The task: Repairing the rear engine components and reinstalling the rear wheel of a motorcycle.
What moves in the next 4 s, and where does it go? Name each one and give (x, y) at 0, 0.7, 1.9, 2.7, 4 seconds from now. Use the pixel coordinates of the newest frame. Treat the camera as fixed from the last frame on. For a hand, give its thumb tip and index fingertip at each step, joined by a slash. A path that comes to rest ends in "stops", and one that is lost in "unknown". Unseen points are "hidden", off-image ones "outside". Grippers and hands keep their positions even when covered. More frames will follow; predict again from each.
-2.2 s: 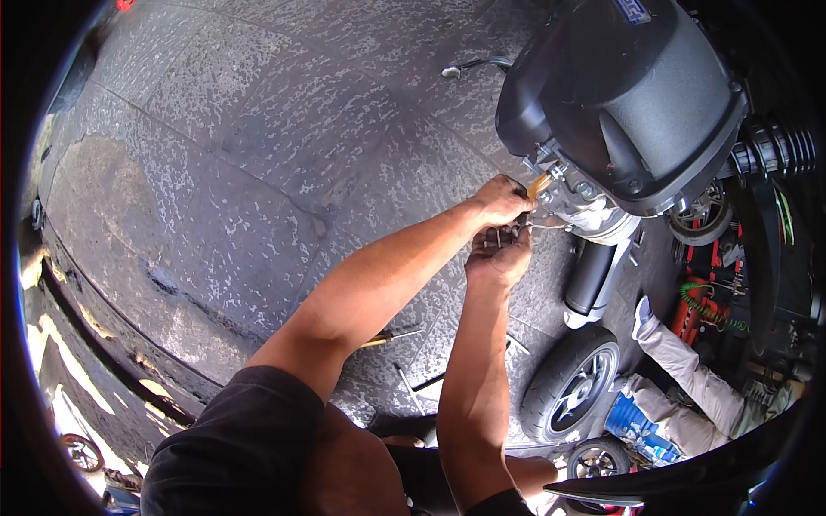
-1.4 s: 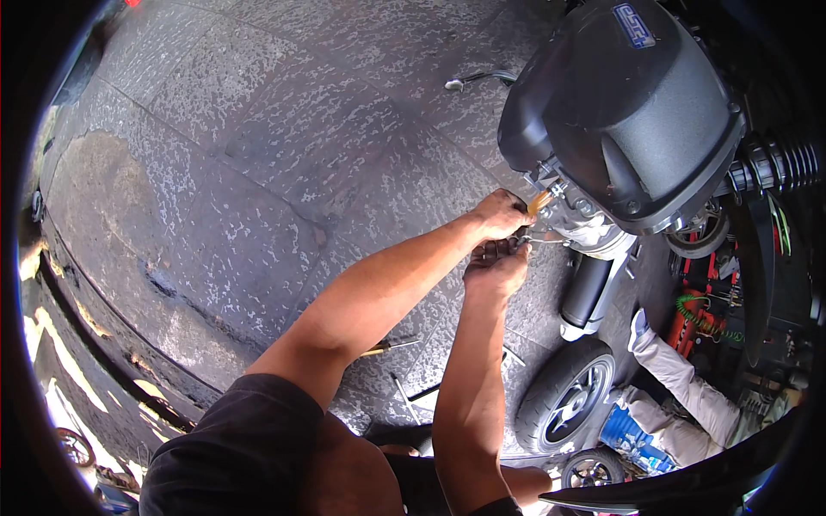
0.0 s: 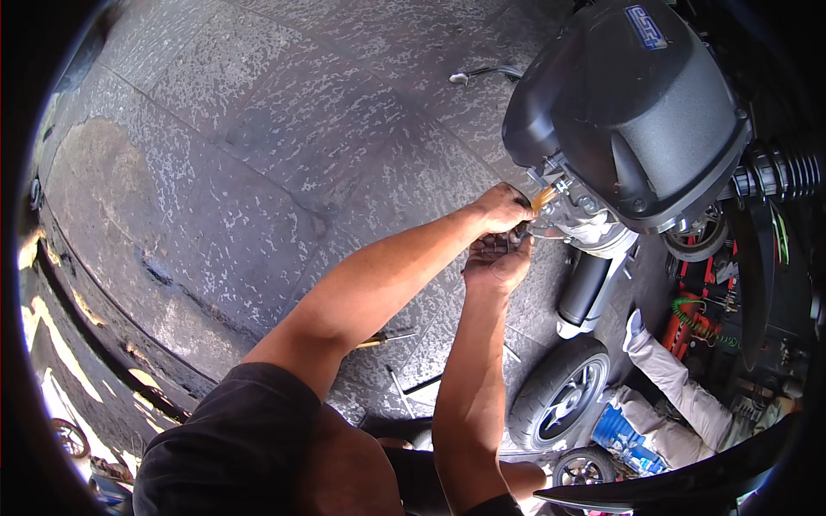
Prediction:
short T-handle socket wrench: (419, 386) (419, 386) (428, 389) (421, 359) (413, 352)
yellow-handled screwdriver: (378, 341) (378, 341) (378, 341) (406, 322) (387, 334)
left hand: (537, 217)/(532, 215) (542, 217)/(536, 218) (445, 288)/(426, 285) (396, 335)/(390, 317) (414, 305)/(394, 291)
right hand: (531, 244)/(515, 225) (530, 238)/(520, 238) (432, 374)/(442, 374) (413, 363)/(426, 365) (431, 354)/(428, 362)

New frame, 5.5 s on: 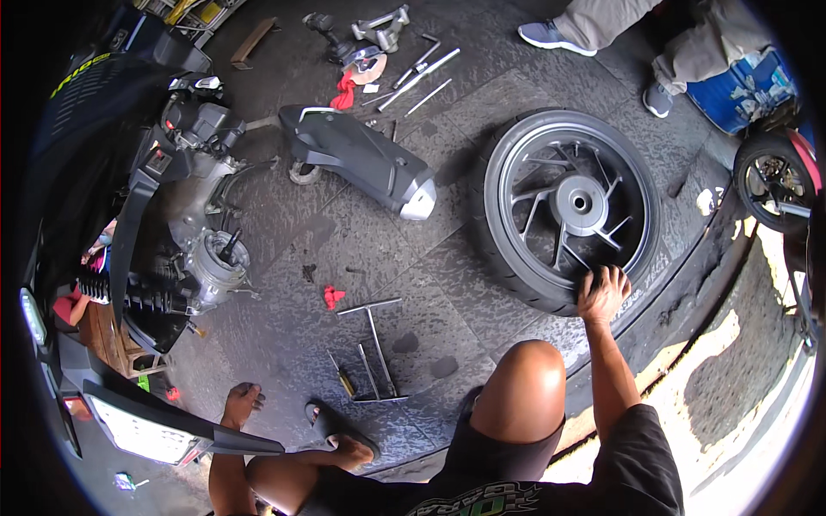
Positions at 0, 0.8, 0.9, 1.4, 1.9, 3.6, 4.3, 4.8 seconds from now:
motorcycle rear wheel with black tire: (572, 210) (573, 217) (578, 215) (571, 213) (575, 211) (267, 285) (250, 249) (251, 253)
left hand: (256, 388)/(259, 392) (253, 377)/(259, 382) (265, 367)/(270, 372) (344, 353)/(351, 354) (486, 217)/(492, 235) (346, 358)/(264, 379) (196, 267)/(183, 284) (195, 278)/(186, 295)
right hand: (591, 273)/(601, 268) (587, 277)/(596, 275) (592, 276)/(601, 274) (639, 237)/(647, 232) (647, 153)/(644, 156) (270, 158)/(281, 176) (288, 191)/(311, 206) (302, 191)/(321, 209)

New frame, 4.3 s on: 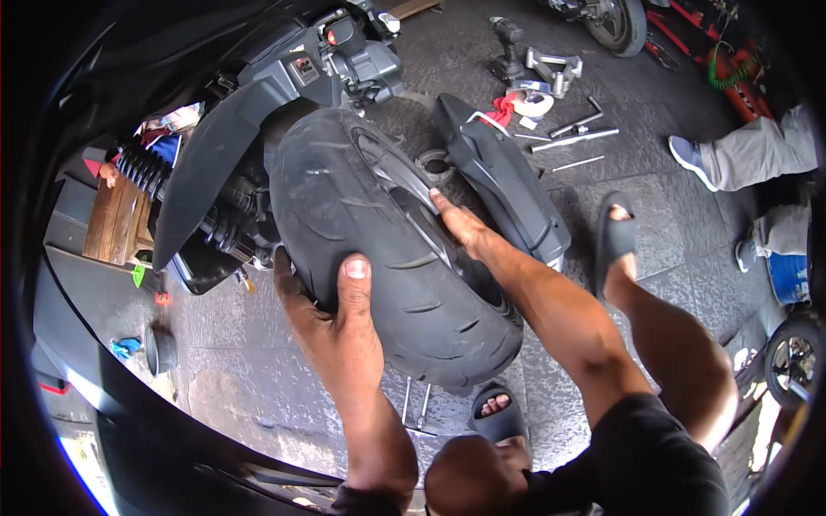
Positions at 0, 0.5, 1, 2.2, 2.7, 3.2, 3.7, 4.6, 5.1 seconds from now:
motorcycle rear wheel with black tire: (394, 248) (384, 254) (376, 262) (355, 222) (339, 232) (321, 240) (324, 253) (318, 249) (321, 257)
left hand: (357, 258)/(288, 248) (346, 271)/(285, 263) (333, 241)/(279, 265) (285, 270)/(226, 322) (232, 318)/(191, 348) (253, 270)/(178, 300) (375, 245)/(357, 269) (298, 279)/(291, 280) (305, 297)/(286, 302)
right hand: (432, 193)/(437, 218) (434, 197)/(437, 221) (434, 241)/(433, 260) (394, 207)/(425, 210) (380, 210)/(410, 219) (373, 232)/(386, 236) (379, 214)/(385, 218) (347, 183)/(352, 214) (345, 188)/(343, 218)

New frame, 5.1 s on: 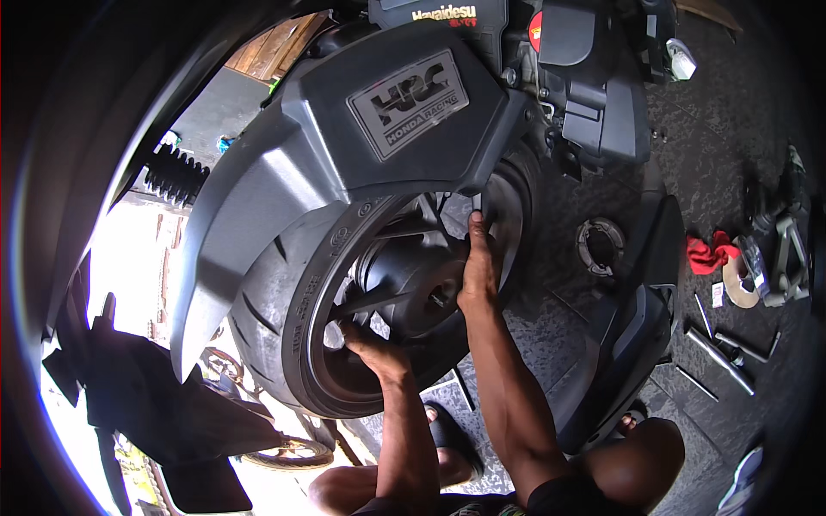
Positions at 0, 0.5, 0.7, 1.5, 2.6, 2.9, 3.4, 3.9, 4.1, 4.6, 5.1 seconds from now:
motorcycle rear wheel with black tire: (394, 281) (387, 287) (388, 289) (383, 295) (382, 294) (378, 303) (386, 302) (381, 295) (381, 293) (310, 356) (310, 356)
left hand: (342, 328)/(337, 297) (365, 322)/(345, 300) (361, 326)/(354, 302) (357, 346)/(356, 311) (366, 333)/(351, 313) (368, 351)/(372, 306) (361, 352)/(368, 302) (345, 338)/(352, 296) (341, 344)/(349, 297) (452, 422)/(449, 401) (379, 380)/(382, 382)
right hand: (476, 213)/(462, 226) (466, 215)/(461, 217) (467, 227)/(462, 217) (449, 221)/(450, 205) (456, 217)/(454, 215) (426, 223)/(430, 207) (422, 215)/(432, 197) (425, 213)/(430, 199) (425, 208)/(438, 195) (462, 367)/(463, 370) (448, 393)/(450, 386)

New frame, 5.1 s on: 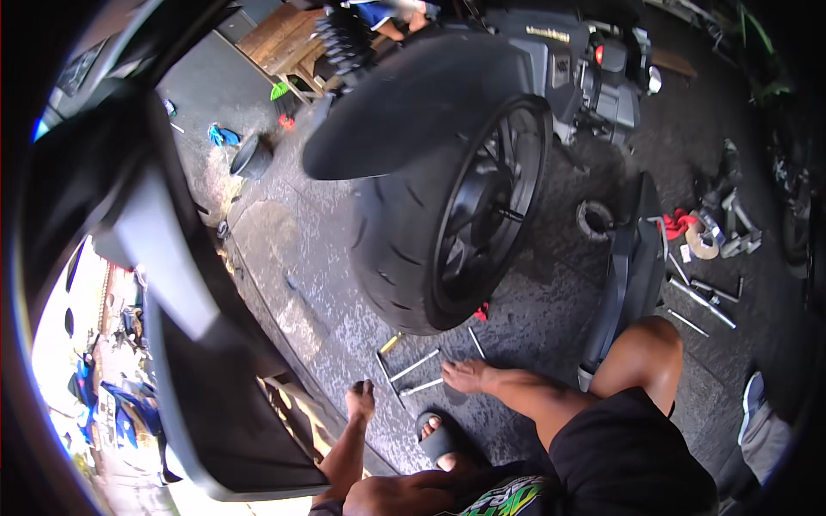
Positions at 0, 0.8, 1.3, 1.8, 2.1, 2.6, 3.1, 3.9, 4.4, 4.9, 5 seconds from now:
long T-handle socket wrench: (478, 346) (437, 394) (395, 326) (390, 315) (384, 314) (367, 317) (368, 311) (358, 315) (359, 315) (353, 312) (364, 313)
left hand: (360, 379)/(361, 383) (354, 368)/(366, 368) (385, 366)/(406, 384) (368, 346)/(389, 361) (364, 344)/(377, 354) (377, 376)/(372, 357) (369, 369)/(378, 358) (348, 342)/(361, 329) (361, 350)/(371, 337) (366, 363)/(378, 363) (370, 359)/(382, 360)
right hand: (443, 379)/(442, 374) (448, 396)/(459, 386) (395, 322)/(397, 327) (401, 302)/(401, 305) (402, 300)/(398, 304) (377, 325)/(383, 336) (371, 321)/(376, 327) (378, 315)/(382, 320) (380, 323)/(385, 327) (383, 314)/(386, 319) (380, 316)/(383, 321)

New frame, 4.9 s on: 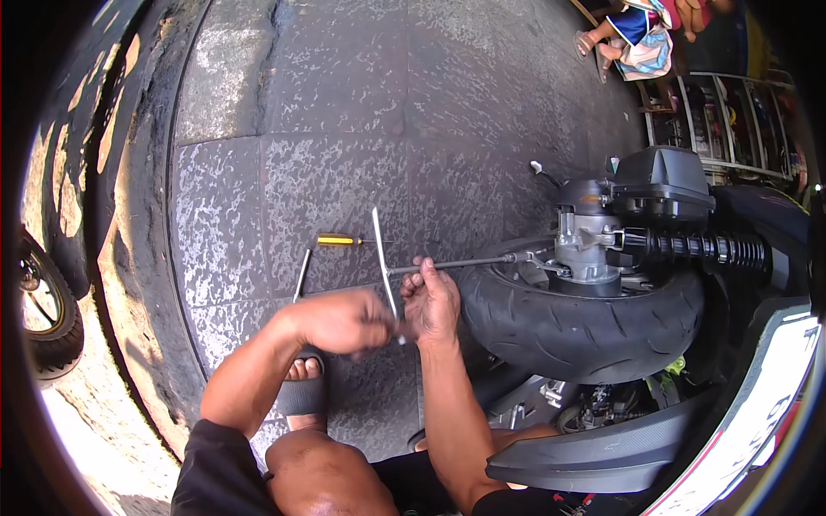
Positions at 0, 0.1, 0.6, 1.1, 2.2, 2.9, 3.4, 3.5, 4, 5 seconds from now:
motorcycle rear wheel with black tire: (581, 320) (581, 320) (581, 320) (581, 320) (579, 319) (547, 259) (525, 223) (492, 180) stops
long T-handle socket wrench: (452, 264) (444, 267) (451, 271) (443, 272) (390, 344) (401, 347) (409, 349) stops
left hand: (381, 313)/(387, 319) (369, 297)/(374, 306) (371, 337)/(390, 339) (386, 284)/(387, 268) (479, 356)/(501, 271) (506, 342)/(504, 252) (523, 338)/(513, 265) (424, 302)/(402, 280) (433, 388)/(428, 376) (483, 413)/(461, 384)
right hand: (426, 262)/(415, 263) (425, 263)/(413, 264) (435, 265)/(422, 268) (432, 264)/(419, 267) (368, 356)/(375, 360) (342, 324)/(346, 320) (421, 331)/(415, 324) (423, 349)/(420, 342) (465, 427)/(462, 425) (506, 393)/(492, 378)

